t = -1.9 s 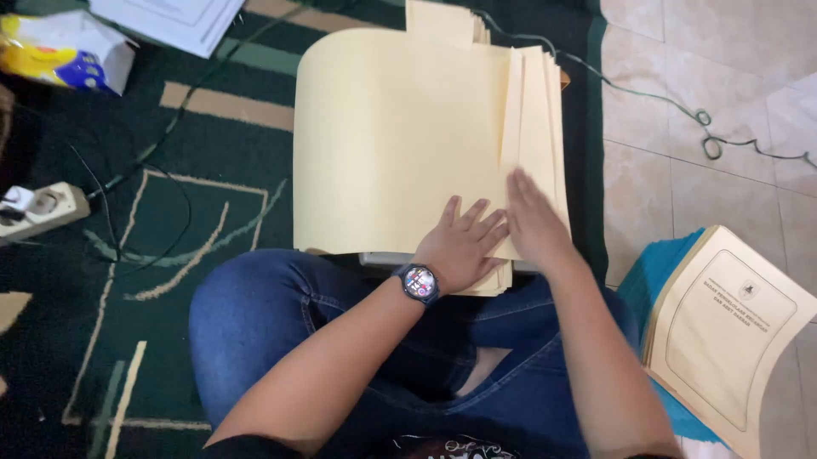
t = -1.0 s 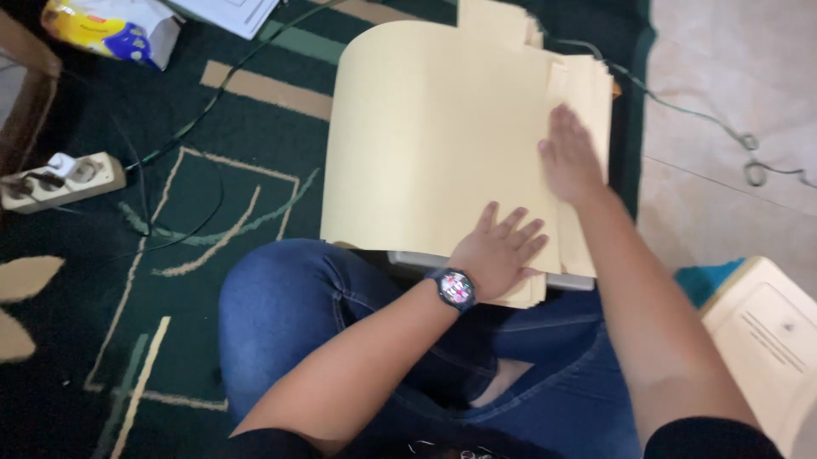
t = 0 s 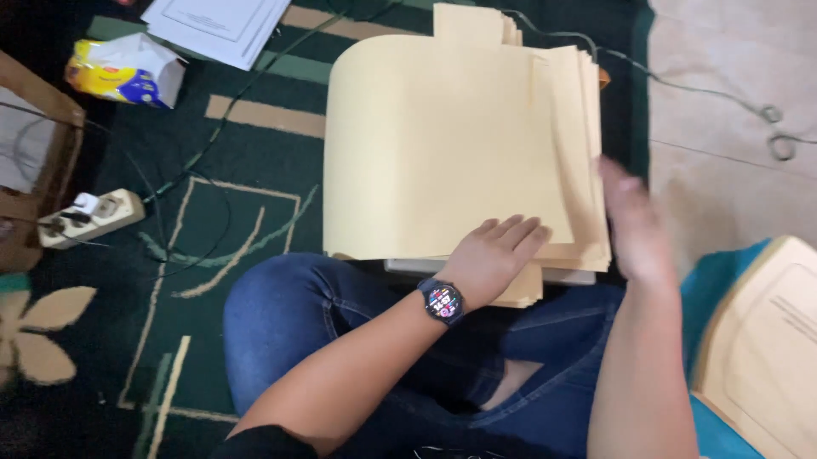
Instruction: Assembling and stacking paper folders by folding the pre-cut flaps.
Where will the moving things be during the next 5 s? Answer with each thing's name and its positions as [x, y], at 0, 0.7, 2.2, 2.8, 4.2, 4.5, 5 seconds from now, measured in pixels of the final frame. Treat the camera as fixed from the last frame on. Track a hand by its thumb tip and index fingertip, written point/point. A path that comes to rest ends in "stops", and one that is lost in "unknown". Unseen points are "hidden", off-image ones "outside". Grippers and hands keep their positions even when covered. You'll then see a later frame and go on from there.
cream paper folder: [444, 147] [526, 206] [458, 184] [467, 181] outside outside outside
left hand: [530, 257]/[542, 227] [399, 193]/[419, 191] [431, 170]/[424, 141] [433, 170]/[424, 142] [654, 276]/[657, 271] [792, 362]/[785, 361] [705, 387]/[695, 358]
right hand: [629, 179]/[598, 168] [633, 209]/[662, 181] [475, 155]/[495, 121] [455, 150]/[467, 116] [778, 313]/[816, 290] outside outside

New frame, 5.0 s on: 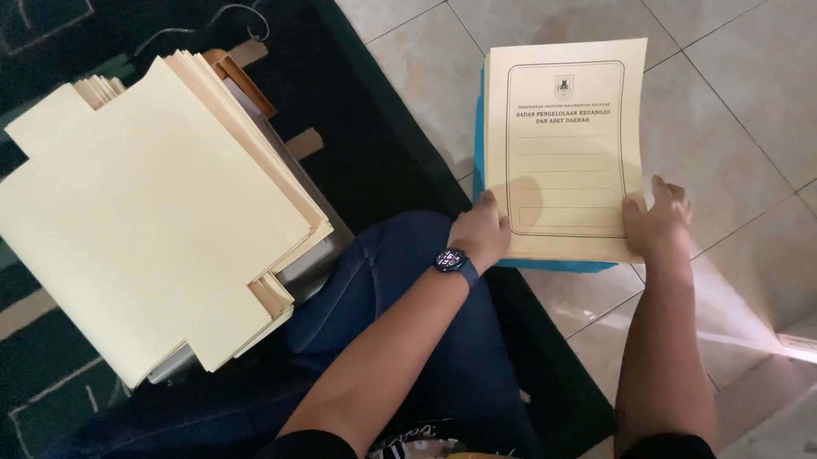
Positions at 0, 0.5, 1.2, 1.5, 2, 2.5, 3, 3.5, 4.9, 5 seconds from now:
cream paper folder: [566, 147] [552, 141] [529, 150] stops
cream paper folder: [147, 217] [147, 217] [142, 234] [139, 233] [134, 225] [132, 223] [130, 225] [122, 245] [120, 248] [100, 269]
left hand: [502, 219]/[487, 198] [475, 221]/[468, 183] [239, 348]/[221, 281] [244, 342]/[222, 275] [202, 297]/[163, 267] [190, 292]/[180, 254] [219, 294]/[213, 279] [216, 331]/[207, 316] [206, 298]/[195, 263] [184, 317]/[176, 284]
right hand: [632, 202]/[657, 180] [610, 183]/[652, 156] [256, 292]/[234, 273] [250, 324]/[218, 280] [234, 269]/[208, 232] [219, 338]/[200, 287] [259, 230]/[247, 213] [235, 271]/[219, 224] [207, 209]/[198, 196] [259, 189]/[238, 165]

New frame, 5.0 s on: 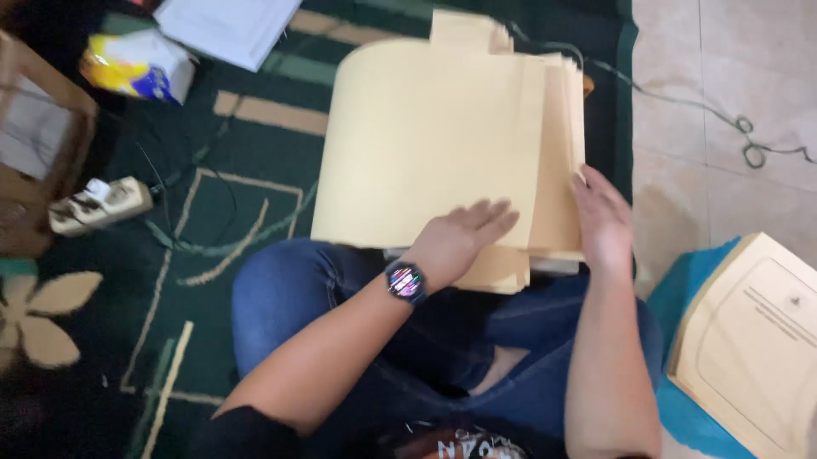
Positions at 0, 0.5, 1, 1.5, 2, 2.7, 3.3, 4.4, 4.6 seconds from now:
cream paper folder: [431, 147] [498, 201] [470, 181] [459, 180] [452, 181] [451, 172] [617, 200] [791, 370] [775, 366]
left hand: [485, 234]/[515, 212] [418, 248]/[428, 240] [383, 141]/[359, 122] [419, 166]/[418, 138] [418, 165]/[414, 132] [425, 273]/[435, 186] [455, 244]/[497, 224] [695, 375]/[681, 354] [689, 381]/[680, 351]
right hand: [588, 199]/[588, 172] [627, 219]/[639, 193] [562, 182]/[580, 158] [431, 191]/[421, 147] [438, 157]/[457, 122] [522, 197]/[542, 167] [661, 241]/[679, 204] outside [772, 441]/[787, 446]

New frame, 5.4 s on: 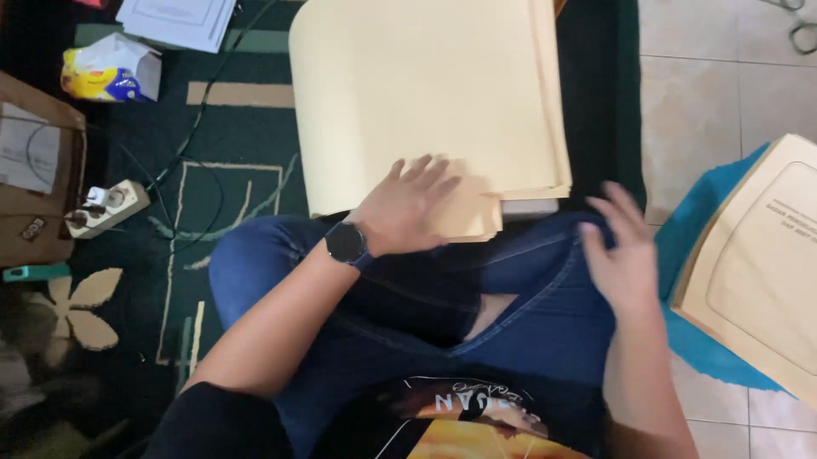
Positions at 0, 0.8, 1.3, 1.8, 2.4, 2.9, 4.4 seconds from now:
cream paper folder: [428, 96] [413, 91] [409, 90] [424, 88] [425, 86] [417, 102] [405, 109]
left hand: [442, 241]/[456, 177] [423, 234]/[444, 178] [434, 200]/[436, 200] [419, 169]/[429, 140] [423, 165]/[429, 131] [449, 198]/[451, 167] [461, 201]/[477, 174]
right hand: [587, 228]/[589, 199] [456, 225]/[461, 186] [468, 200]/[464, 186] [424, 181]/[437, 144] [461, 162]/[493, 127] [506, 159]/[542, 120] [469, 84]/[471, 50]

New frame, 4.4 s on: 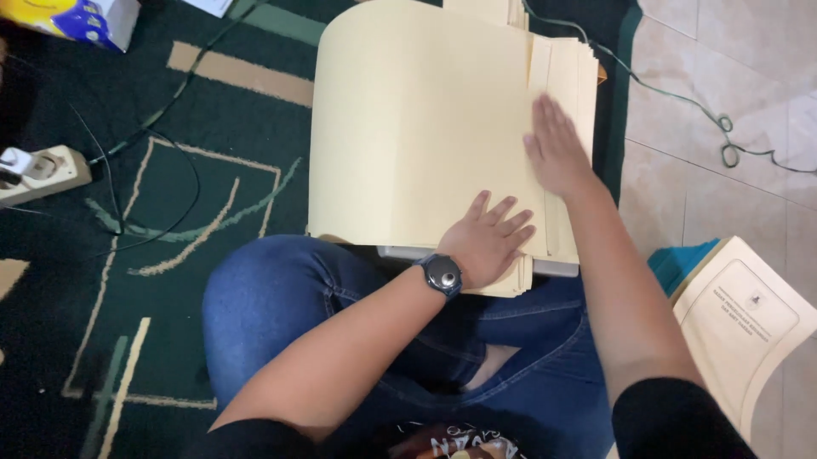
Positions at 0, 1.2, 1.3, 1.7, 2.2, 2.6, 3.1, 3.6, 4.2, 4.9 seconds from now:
cream paper folder: [437, 134] [503, 149] [524, 148] [604, 257] [593, 202] [503, 158] [476, 161] [476, 161] [469, 173] [481, 175]
left hand: [517, 253]/[530, 227] [561, 256]/[590, 238] [582, 291]/[621, 272] [550, 322]/[592, 319] [482, 176]/[477, 153] [379, 93]/[376, 88] [446, 149]/[440, 109] [437, 136]/[431, 101] [424, 129]/[405, 93] [493, 238]/[464, 172]
right hand: [531, 136]/[538, 104] [642, 211]/[635, 198] [627, 213]/[633, 198] [665, 224]/[688, 213] [677, 231]/[715, 209] [576, 210]/[603, 185] [542, 196]/[564, 172] [535, 115]/[563, 91] [514, 127]/[546, 100] [548, 204]/[580, 181]

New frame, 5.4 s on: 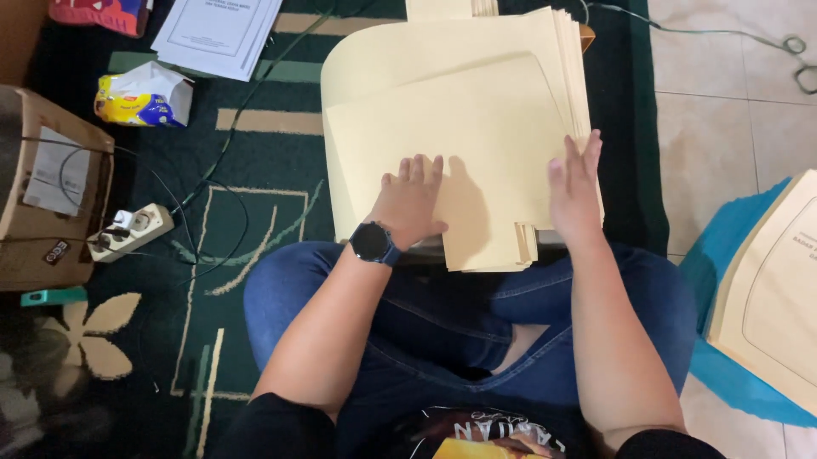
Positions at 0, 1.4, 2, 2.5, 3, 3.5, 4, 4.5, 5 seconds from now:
cream paper folder: [447, 150] [496, 115] [521, 119] outside outside [809, 312] [763, 285] stops
cream paper folder: [428, 48] [428, 48] [428, 48] [428, 48] [428, 48] [428, 48] [428, 48] [421, 126] [436, 128]
left hand: [445, 226]/[439, 156] [424, 166]/[411, 141] [463, 167]/[446, 143] [744, 315]/[740, 281] [697, 317]/[698, 282] [703, 323]/[700, 294] [477, 218]/[475, 205] [443, 262]/[454, 185] [443, 217]/[443, 168]
right hand: [555, 160]/[569, 140] [555, 170]/[561, 148] [587, 191]/[587, 169] outside outside outside [613, 274]/[628, 248] [472, 260]/[467, 202] [487, 209]/[507, 192]

